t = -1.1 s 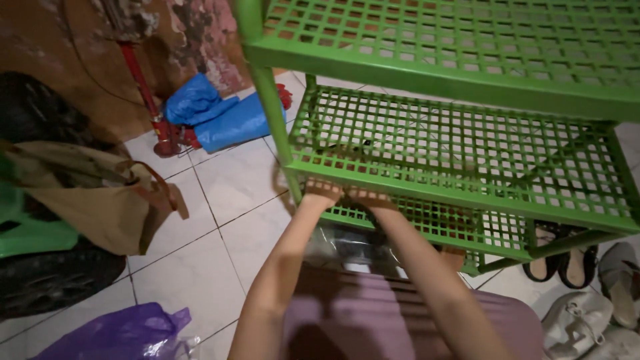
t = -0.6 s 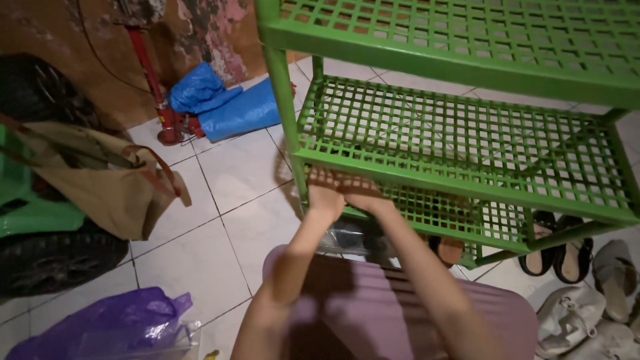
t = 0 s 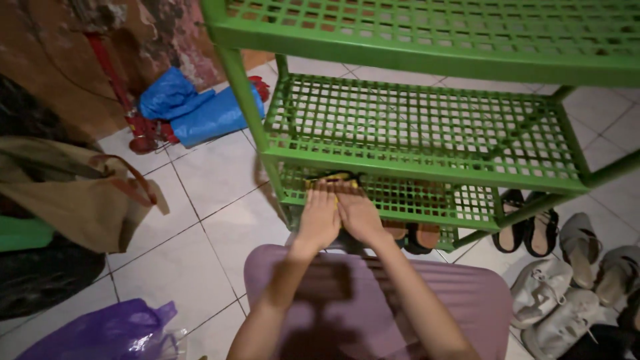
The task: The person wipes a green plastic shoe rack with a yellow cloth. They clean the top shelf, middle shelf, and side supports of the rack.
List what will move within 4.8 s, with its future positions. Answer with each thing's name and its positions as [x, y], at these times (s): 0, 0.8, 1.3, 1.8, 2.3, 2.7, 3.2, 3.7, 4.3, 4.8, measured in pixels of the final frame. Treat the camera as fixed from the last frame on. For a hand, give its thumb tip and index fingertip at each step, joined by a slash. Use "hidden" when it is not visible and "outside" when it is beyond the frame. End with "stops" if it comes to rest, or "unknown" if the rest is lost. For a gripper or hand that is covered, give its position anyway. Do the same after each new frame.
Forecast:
yellow cloth with black trim: [334, 186] [420, 201] [458, 208] [449, 207] [392, 198] [339, 191] [308, 188] [350, 196] [426, 206] [454, 211]
left hand: [337, 211]/[332, 190] [417, 228]/[419, 205] [451, 234]/[459, 210] [439, 232]/[448, 210] [388, 225]/[391, 204] [328, 214]/[335, 196] [303, 212]/[305, 191] [345, 215]/[350, 197] [421, 224]/[425, 207] [450, 230]/[458, 213]
right hand: [333, 202]/[333, 194] [418, 221]/[422, 206] [455, 232]/[462, 212] [440, 232]/[448, 212] [386, 221]/[393, 203] [335, 216]/[339, 197] [307, 211]/[306, 192] [349, 214]/[351, 197] [420, 227]/[428, 208] [449, 236]/[459, 216]

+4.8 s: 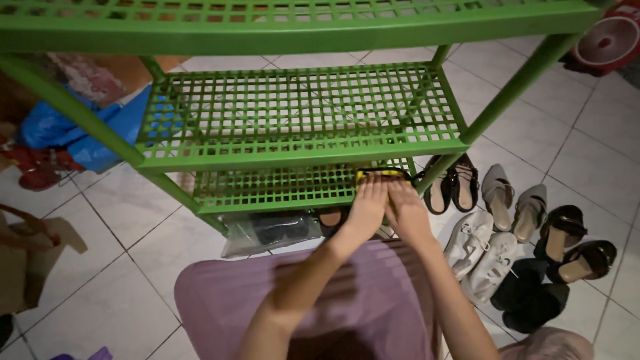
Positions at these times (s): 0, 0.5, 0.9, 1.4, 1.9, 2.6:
yellow cloth with black trim: [382, 179] [348, 179] [288, 183] [236, 187] [271, 185] [356, 180]
left hand: [382, 198]/[386, 180] [343, 199]/[346, 183] [284, 206]/[286, 188] [237, 211]/[236, 191] [273, 205]/[274, 188] [359, 202]/[358, 180]
right hand: [382, 204]/[387, 182] [344, 204]/[347, 183] [286, 209]/[286, 188] [239, 210]/[238, 192] [276, 209]/[276, 189] [358, 208]/[360, 182]

